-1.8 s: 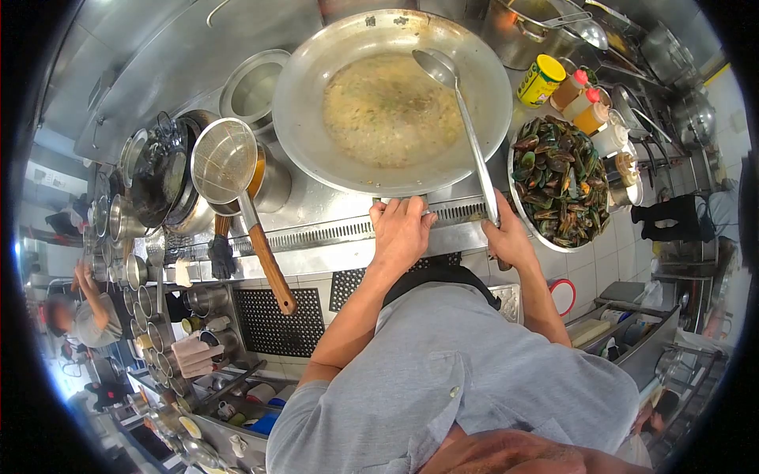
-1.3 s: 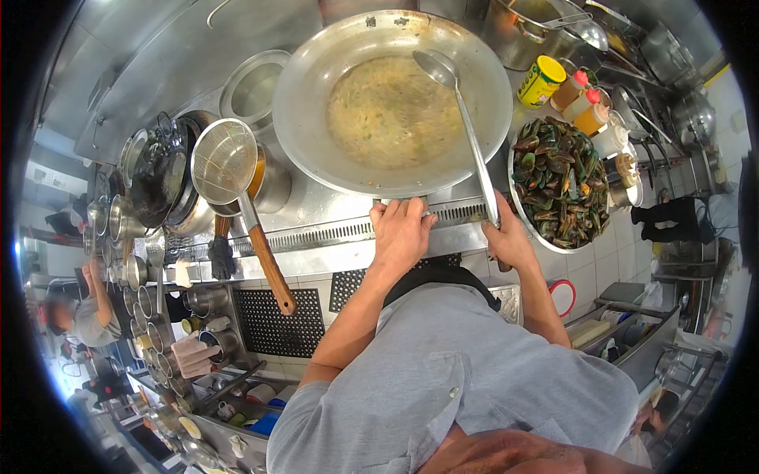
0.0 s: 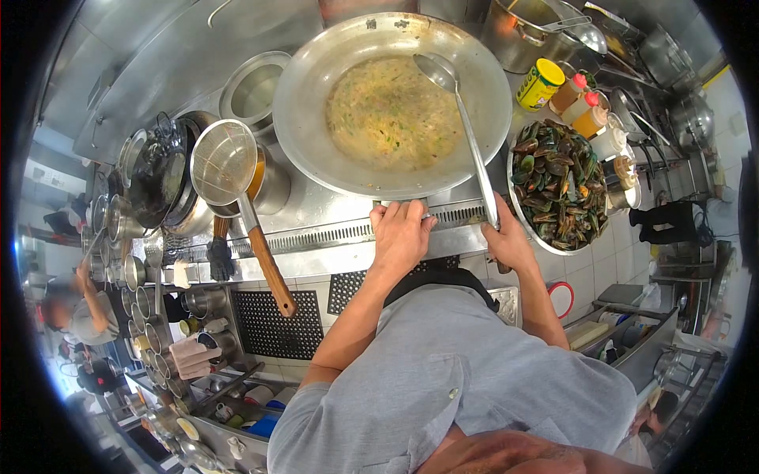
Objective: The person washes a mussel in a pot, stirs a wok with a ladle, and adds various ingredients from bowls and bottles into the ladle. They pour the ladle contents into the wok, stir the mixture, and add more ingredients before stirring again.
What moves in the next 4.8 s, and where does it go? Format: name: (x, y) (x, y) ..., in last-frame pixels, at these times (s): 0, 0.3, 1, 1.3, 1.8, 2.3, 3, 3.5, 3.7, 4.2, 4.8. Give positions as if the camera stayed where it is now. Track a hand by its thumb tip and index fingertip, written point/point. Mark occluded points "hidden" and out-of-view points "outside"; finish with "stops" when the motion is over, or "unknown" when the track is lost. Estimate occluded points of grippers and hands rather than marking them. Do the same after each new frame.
long steel ladle with wooden grip: (468, 129) (468, 129) (472, 139) (476, 134) (472, 128) (453, 151) (454, 124) (449, 131) (465, 141) (453, 159) (455, 141)
right hand: (486, 228)/(491, 194) (486, 227)/(492, 193) (487, 227)/(494, 192) (489, 227)/(497, 192) (488, 211)/(496, 176) (496, 175)/(484, 179) (479, 180)/(475, 154) (474, 181)/(467, 155) (508, 184)/(494, 165) (479, 186)/(476, 182) (479, 223)/(480, 175)

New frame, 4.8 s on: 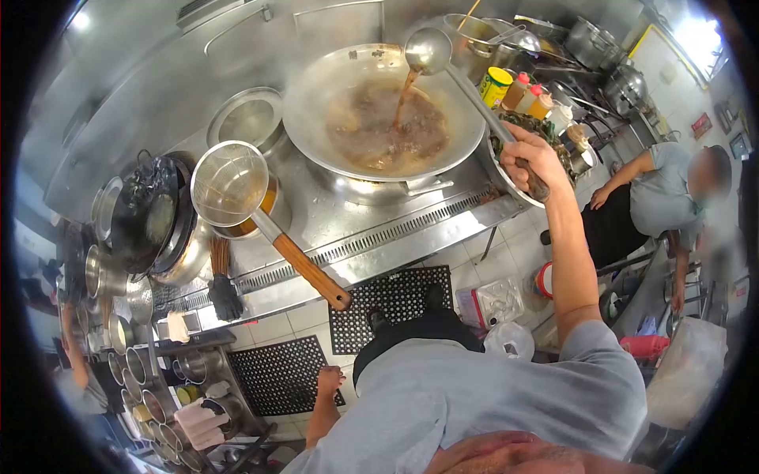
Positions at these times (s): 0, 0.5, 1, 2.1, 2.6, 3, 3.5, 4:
long steel ladle with wooden grip: (477, 102) (473, 87) (441, 127) (499, 83) (441, 129) (452, 183) (509, 248) (514, 248)
right hand: (509, 149)/(495, 125) (512, 145)/(500, 115) (465, 166)/(460, 143) (545, 147)/(527, 116) (546, 181)/(551, 173) (664, 194)/(654, 165) (718, 241)/(709, 192) (716, 233)/(706, 189)

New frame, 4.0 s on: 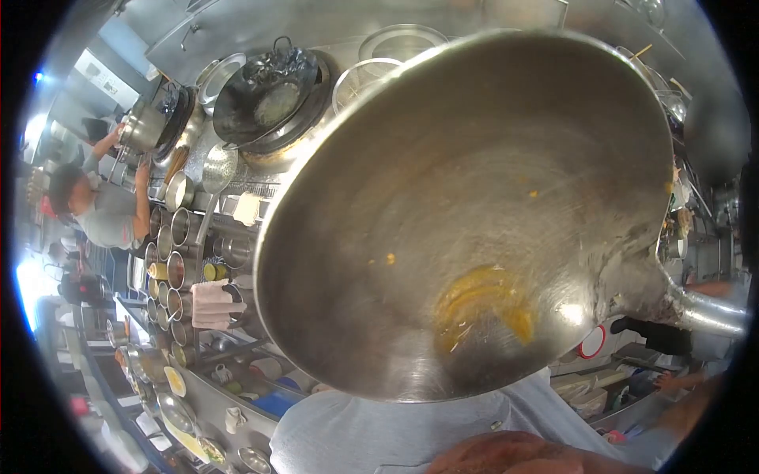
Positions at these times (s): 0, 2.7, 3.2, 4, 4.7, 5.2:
long steel ladle with wooden grip: (634, 282) hidden (458, 77) (389, 35) (393, 33) (358, 12)

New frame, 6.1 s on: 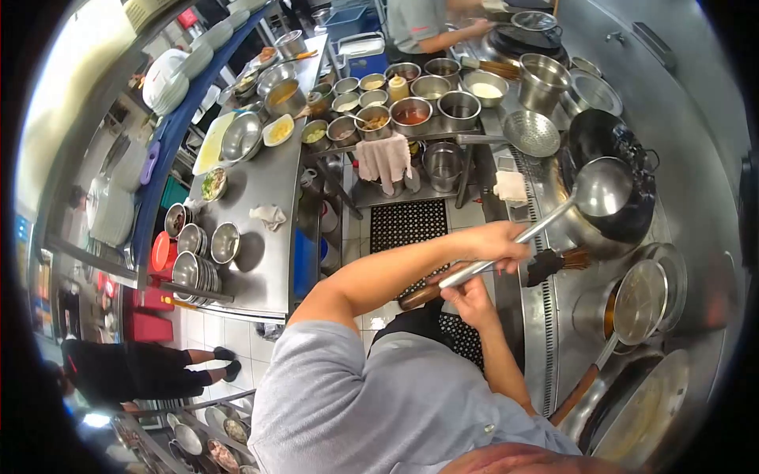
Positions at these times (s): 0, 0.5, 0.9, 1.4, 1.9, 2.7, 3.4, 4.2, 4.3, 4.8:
long steel ladle with wooden grip: (534, 231) (356, 191) (296, 165) (310, 129) (316, 121) stops
small metal spoon: hidden hidden hidden (373, 70) (372, 75) (379, 82) (345, 87) (350, 86) (361, 77) (375, 96)
left hand: (530, 256)/(521, 258) (355, 226)/(354, 228) (303, 187)/(302, 188) (311, 132)/(314, 141) (316, 122)/(317, 129) stops
right hand: (453, 293)/(456, 273) (451, 234)/(453, 230) (385, 69)/(394, 63) (376, 65)/(376, 67) (375, 69)/(375, 72) (384, 67)/(385, 72) (351, 75)/(352, 79) (357, 68)/(358, 75) (363, 66)/(365, 72) (376, 82)/(378, 88)

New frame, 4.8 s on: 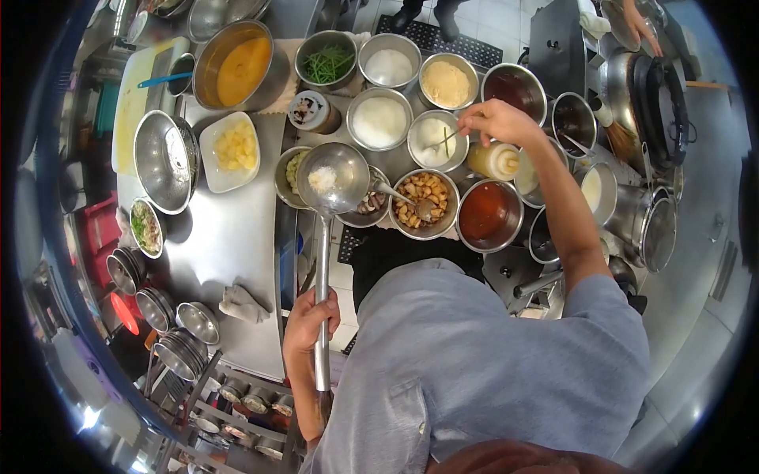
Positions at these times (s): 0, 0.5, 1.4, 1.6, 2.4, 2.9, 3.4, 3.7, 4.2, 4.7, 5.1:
long steel ladle with wooden grip: (324, 251) (327, 257) (268, 302) (269, 302) (294, 312) (305, 289) (327, 304) (360, 302) (392, 279) (425, 195) (569, 350)
small metal spoon: (448, 137) (455, 130) (449, 94) (449, 94) (449, 94) (449, 94) (449, 94) (449, 94) (449, 94) hidden hidden
dark sauce squeeze bottle: (313, 113) (313, 113) (286, 143) (265, 156) (324, 110) (324, 110) (324, 110) (324, 110) (324, 110) hidden hidden
yellow oil squeeze bottle: (493, 160) (493, 160) (493, 160) (493, 160) (493, 160) (567, 189) (544, 239) (588, 239) (553, 205) (532, 156) (563, 347)
left hand: (333, 303)/(334, 303) (338, 305)/(339, 307) (289, 331)/(297, 331) (285, 324)/(294, 324) (313, 352)/(319, 349) (311, 320)/(312, 323) (322, 327)/(321, 327) (349, 327)/(351, 322) (373, 312)/(369, 310) (354, 268)/(338, 259) (547, 361)/(534, 353)
right hand: (466, 121)/(461, 124) (479, 106)/(475, 113) (295, 156)/(267, 130) (265, 157)/(240, 164) (503, 177)/(523, 123) (554, 215)/(611, 164) (500, 270)/(500, 241) (536, 267)/(532, 237) (556, 230)/(558, 191) (497, 160)/(540, 148) (507, 358)/(490, 332)

